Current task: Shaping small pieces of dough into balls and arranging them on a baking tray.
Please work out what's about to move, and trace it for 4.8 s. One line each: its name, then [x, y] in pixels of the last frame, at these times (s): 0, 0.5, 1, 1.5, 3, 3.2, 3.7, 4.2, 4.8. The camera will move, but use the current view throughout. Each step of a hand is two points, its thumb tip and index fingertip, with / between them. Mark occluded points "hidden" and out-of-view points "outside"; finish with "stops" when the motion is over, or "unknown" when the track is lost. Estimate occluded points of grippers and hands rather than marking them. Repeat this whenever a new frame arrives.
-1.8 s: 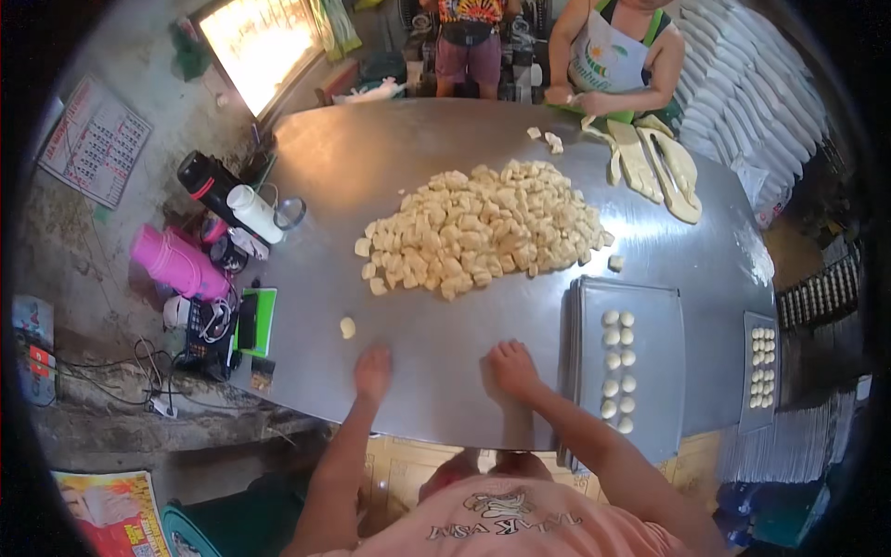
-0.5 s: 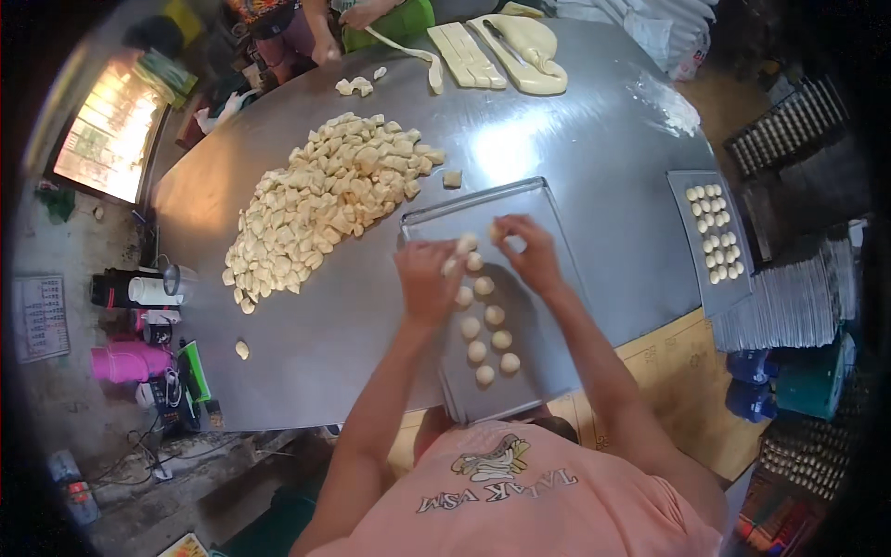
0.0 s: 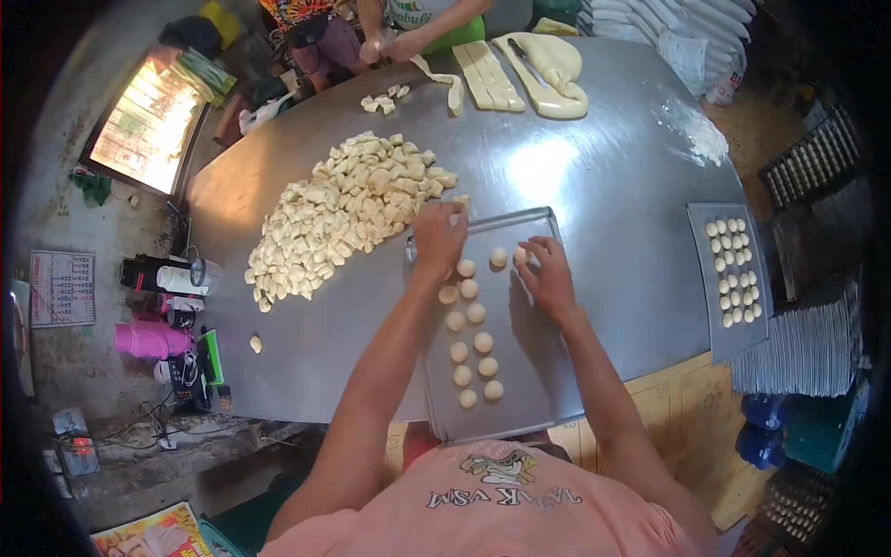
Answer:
small dough ball: [459, 203] [390, 228] hidden hidden hidden hidden hidden [308, 356] [491, 281]
small dough ball: hidden hidden hidden hidden hidden hidden hidden [363, 357] [514, 274]
left hand: [470, 218]/[462, 207] [405, 238]/[399, 221] [321, 400]/[307, 388] [299, 356]/[294, 349] [328, 387]/[329, 382] [307, 339]/[303, 335] [310, 342]/[294, 332] [321, 358]/[319, 348] [504, 290]/[502, 276]
right hand: [527, 263]/[528, 244] [466, 253]/[466, 240] [408, 263]/[416, 260] [409, 335]/[412, 330] [402, 367]/[401, 358] [369, 332]/[366, 324] [362, 346]/[359, 340] [385, 360]/[377, 351] [524, 286]/[525, 271]

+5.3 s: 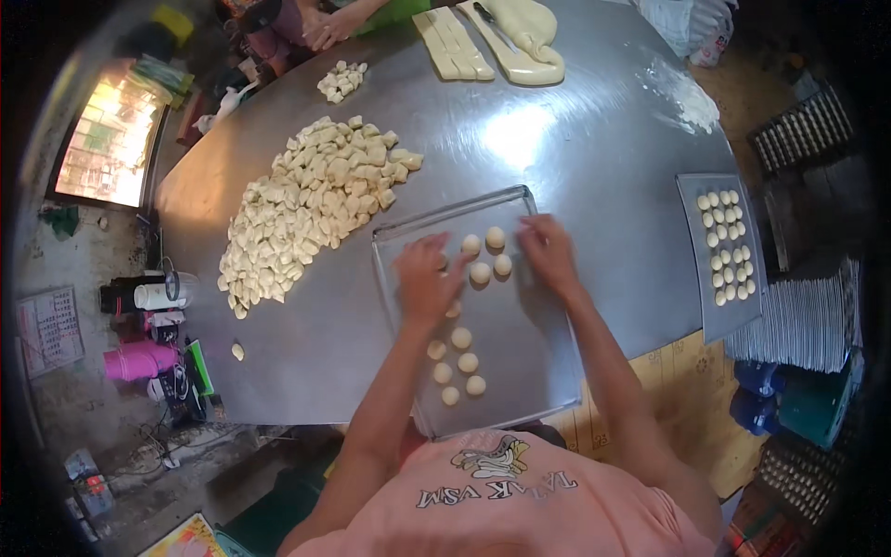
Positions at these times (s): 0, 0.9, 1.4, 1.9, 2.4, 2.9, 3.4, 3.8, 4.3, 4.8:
metal baking tray: [477, 313] [464, 320] stops
left hand: [461, 257]/[455, 242] [410, 280]/[403, 269] [476, 270]/[468, 259] [349, 209]/[341, 205] [343, 360]/[341, 355] [312, 358]/[303, 351] [321, 367]/[320, 355] [297, 349]/[296, 347] [294, 362]/[296, 361] [287, 365]/[291, 364]
right hand: [527, 234]/[526, 225] [563, 305]/[566, 311] [494, 268]/[493, 251] [553, 294]/[558, 304] [376, 196]/[376, 181] [365, 320]/[369, 312] [322, 363]/[326, 360] [331, 360]/[338, 364] [362, 305]/[365, 298] [371, 315]/[372, 308]

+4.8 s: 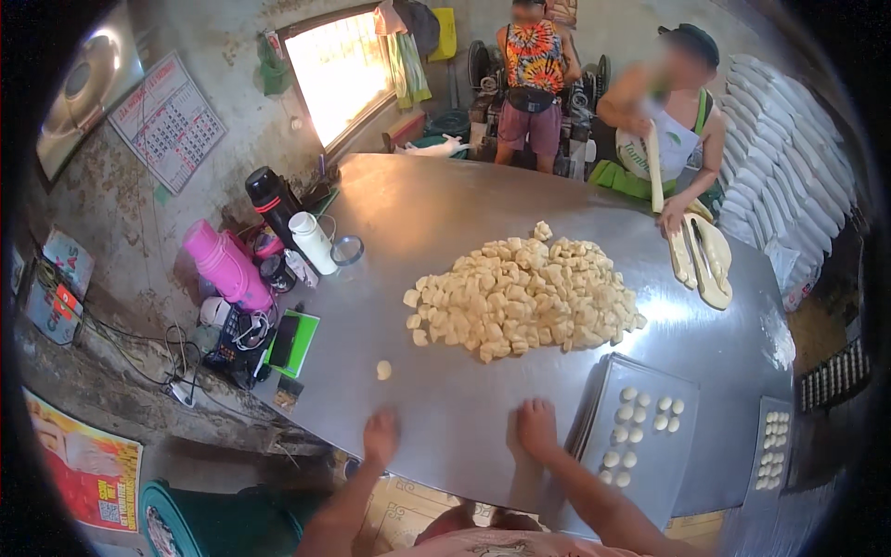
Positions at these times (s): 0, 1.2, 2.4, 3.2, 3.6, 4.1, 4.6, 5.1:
small dough ball: hidden hidden [455, 407] [659, 437] stops
small dough ball: hidden hidden [515, 442] [660, 441] [669, 438] stops
left hand: [399, 411]/[401, 413] [419, 393]/[421, 392] [448, 412]/[450, 400] [637, 425]/[637, 416] [561, 331]/[555, 323] [467, 439]/[461, 452] [448, 385]/[461, 384] [467, 399]/[468, 395]
right hand: [522, 416]/[525, 410] [471, 432]/[470, 423] [513, 452]/[511, 438] [648, 447]/[659, 433] [652, 451]/[659, 445] [575, 337]/[579, 334] [522, 391]/[506, 399] [478, 434]/[468, 448]

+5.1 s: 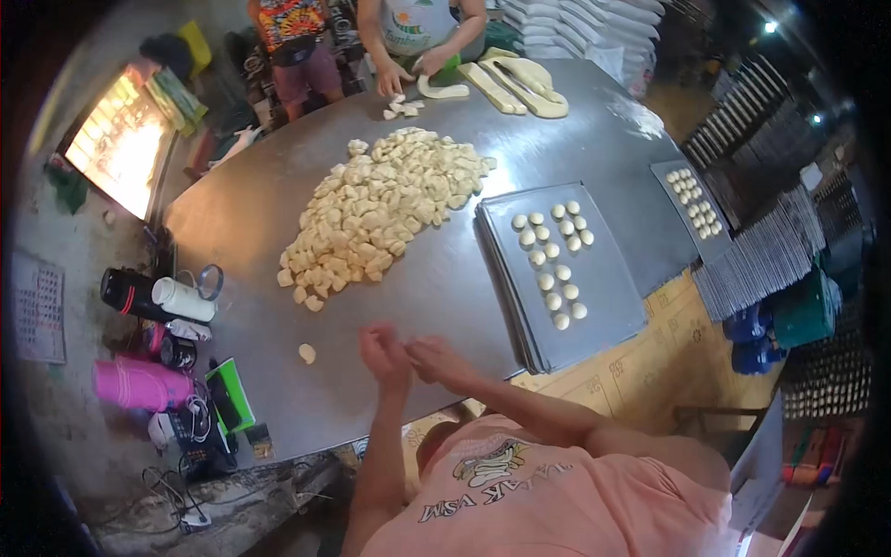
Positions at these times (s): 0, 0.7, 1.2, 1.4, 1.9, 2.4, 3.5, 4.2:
small dough ball: hidden hidden hidden hidden hidden hidden [351, 382] [516, 280]
small dough ball: hidden hidden hidden hidden hidden hidden [439, 325] [573, 265]
left hand: [385, 326]/[384, 322] [372, 381]/[366, 376] [365, 376]/[362, 375] [370, 357]/[368, 354] [360, 381]/[357, 373] [345, 366]/[340, 358] [362, 369]/[345, 360] [517, 293]/[517, 281]
right hand: [415, 345]/[418, 364] [448, 344]/[450, 336] [454, 333]/[455, 328] [413, 327]/[412, 323] [419, 329]/[415, 322] [421, 308]/[417, 302] [435, 324]/[437, 321] [575, 284]/[574, 264]

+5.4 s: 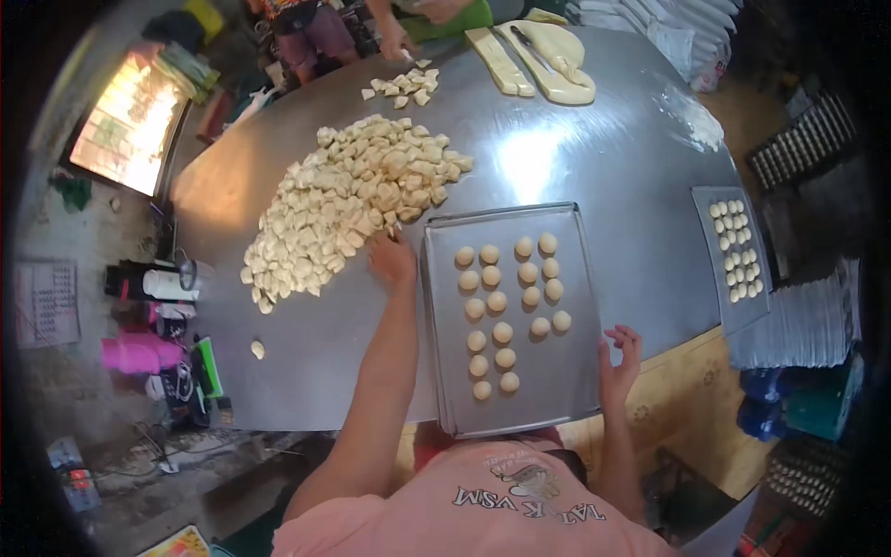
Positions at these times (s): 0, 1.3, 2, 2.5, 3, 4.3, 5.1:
left hand: [401, 237]/[395, 245] [295, 338]/[288, 337] [288, 373]/[286, 374] [298, 363]/[298, 358] [354, 307]/[349, 302] [316, 361]/[313, 357] [316, 349]/[315, 345]
right hand: [606, 348]/[610, 337] [406, 324]/[406, 319] [337, 370]/[339, 364] [360, 306]/[360, 309] [402, 353]/[398, 360] [392, 348]/[396, 344] [398, 344]/[400, 337]

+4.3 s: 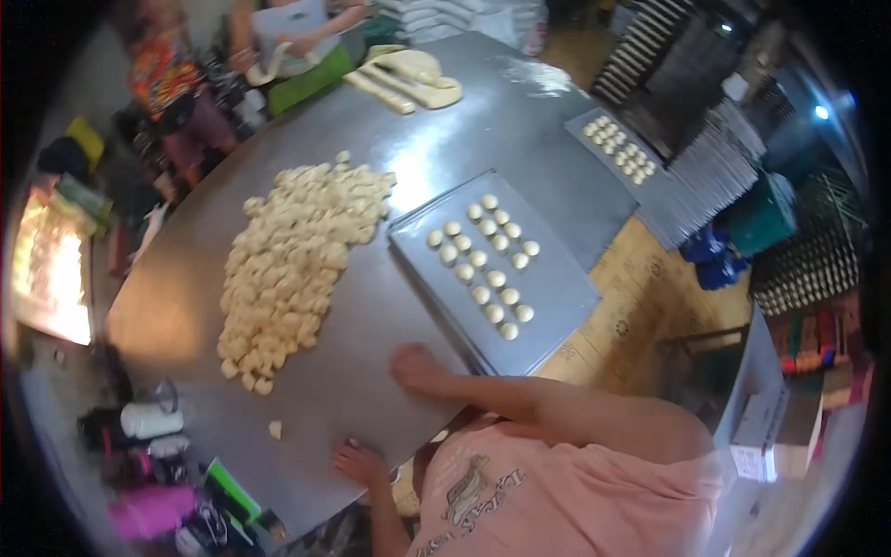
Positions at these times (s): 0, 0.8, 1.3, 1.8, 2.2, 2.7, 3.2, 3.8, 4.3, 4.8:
left hand: [329, 430]/[324, 428] [323, 419]/[319, 417] [336, 451]/[333, 449] [352, 447]/[348, 445] [349, 443]/[345, 440] [312, 421]/[305, 416] [336, 431]/[331, 427] [342, 438]/[337, 437] [342, 422]/[338, 423] [341, 413]/[342, 411]
right hand: [396, 370]/[397, 365] [398, 366]/[396, 358] [408, 376]/[409, 370] [410, 377]/[407, 372] [412, 372]/[409, 366] [401, 378]/[401, 366] [412, 379]/[406, 373] [403, 354]/[406, 347] [390, 369]/[386, 364] [388, 381]/[382, 375]

